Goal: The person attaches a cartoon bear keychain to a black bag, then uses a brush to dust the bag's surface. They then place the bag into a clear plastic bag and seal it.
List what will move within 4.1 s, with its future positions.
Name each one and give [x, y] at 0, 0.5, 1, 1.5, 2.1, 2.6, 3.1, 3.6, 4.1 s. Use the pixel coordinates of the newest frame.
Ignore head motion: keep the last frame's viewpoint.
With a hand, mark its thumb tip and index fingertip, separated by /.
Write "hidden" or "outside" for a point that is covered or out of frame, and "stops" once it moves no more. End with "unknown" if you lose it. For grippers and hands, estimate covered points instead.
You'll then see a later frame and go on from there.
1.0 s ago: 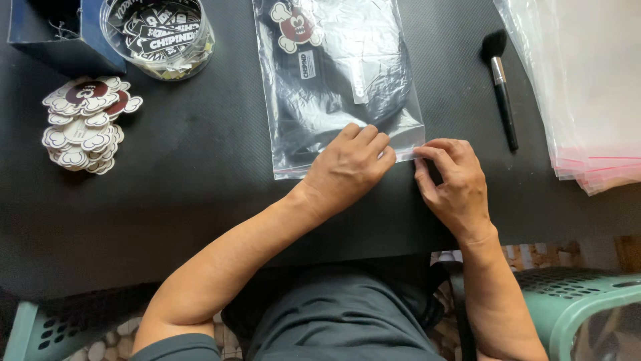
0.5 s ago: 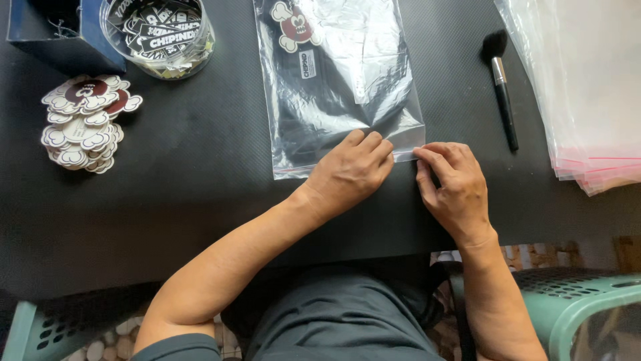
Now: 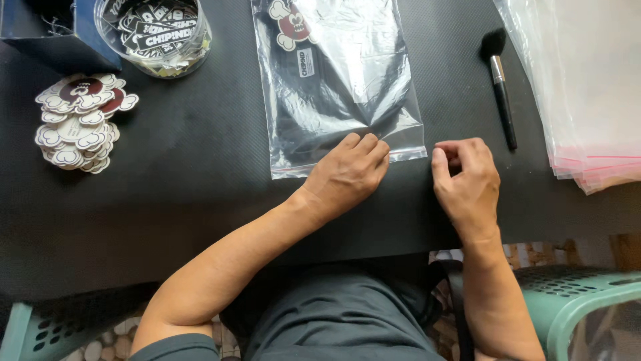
right hand: [438, 149]/[440, 146] [424, 146]/[432, 149] [422, 144]/[429, 145] [424, 150]/[428, 131] [425, 146]/[430, 129] [424, 143]/[428, 121] [417, 150]/[422, 120] [416, 149]/[423, 114] [410, 152]/[418, 107]

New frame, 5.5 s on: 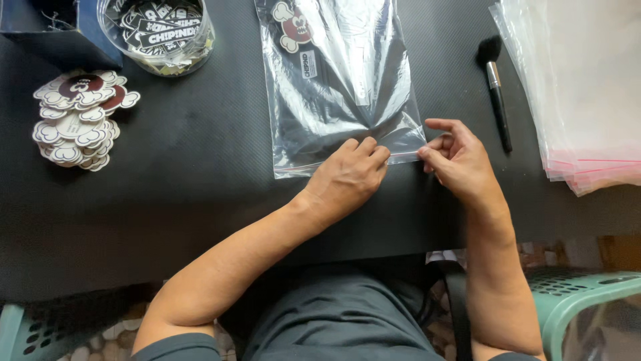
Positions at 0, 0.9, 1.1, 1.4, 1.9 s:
right hand: [422, 149]/[427, 122] [422, 163]/[414, 152] [421, 166]/[414, 154] stops

